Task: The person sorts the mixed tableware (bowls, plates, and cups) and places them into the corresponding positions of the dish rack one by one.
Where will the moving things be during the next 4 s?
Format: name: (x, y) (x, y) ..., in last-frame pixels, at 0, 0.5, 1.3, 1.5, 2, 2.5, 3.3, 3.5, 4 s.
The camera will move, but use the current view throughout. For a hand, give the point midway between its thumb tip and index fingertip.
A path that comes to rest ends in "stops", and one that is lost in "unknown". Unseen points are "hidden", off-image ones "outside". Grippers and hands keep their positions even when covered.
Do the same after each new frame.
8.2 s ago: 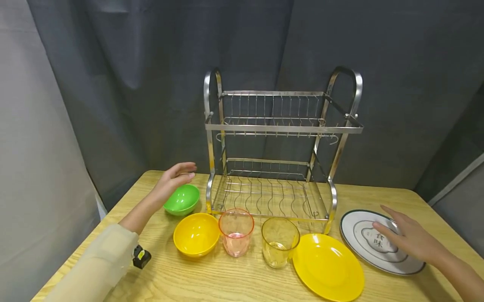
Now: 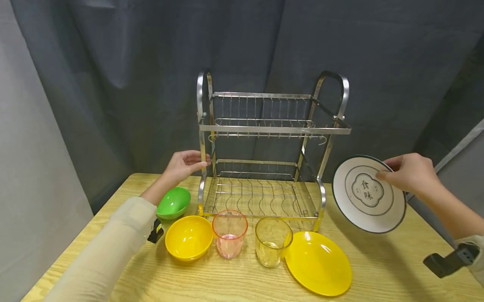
white plate with dark rim: (369, 193) (373, 187) (383, 167) (386, 158) (395, 141) (408, 118) (411, 77) (405, 68) hidden
right hand: (389, 171) (397, 165) (412, 151) (415, 141) (429, 122) (449, 99) (466, 50) (455, 36) unknown

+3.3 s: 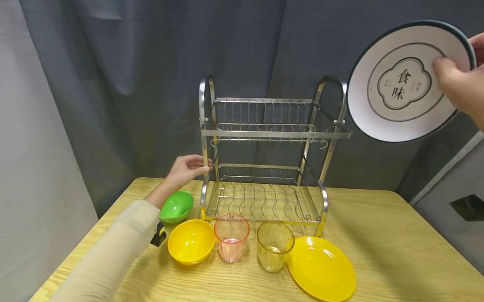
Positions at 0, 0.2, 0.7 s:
white plate with dark rim: (408, 81) (402, 73) hidden
right hand: (460, 55) (450, 42) unknown

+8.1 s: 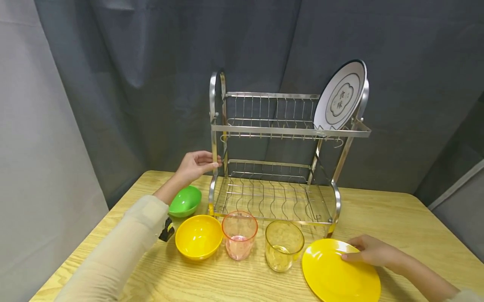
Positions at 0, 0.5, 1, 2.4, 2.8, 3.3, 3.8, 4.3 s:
yellow plastic plate: hidden hidden (350, 273) (356, 228) (358, 223) (352, 209) (352, 194) (362, 158)

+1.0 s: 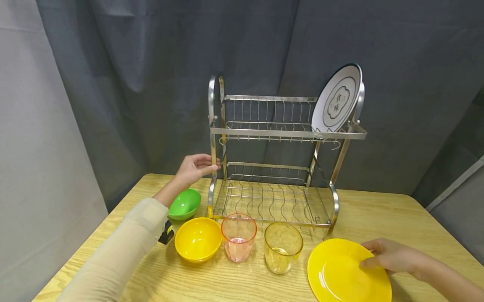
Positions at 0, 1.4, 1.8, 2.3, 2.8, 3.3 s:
yellow plastic plate: (349, 274) (354, 229) (356, 224) (350, 209) (350, 195) (359, 159)
right hand: (364, 256) (367, 206) (365, 199) (366, 184) (367, 168) (382, 130)

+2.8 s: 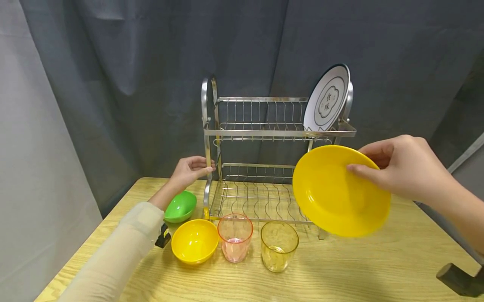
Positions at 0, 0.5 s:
yellow plastic plate: (342, 191) (349, 157)
right hand: (357, 165) (371, 127)

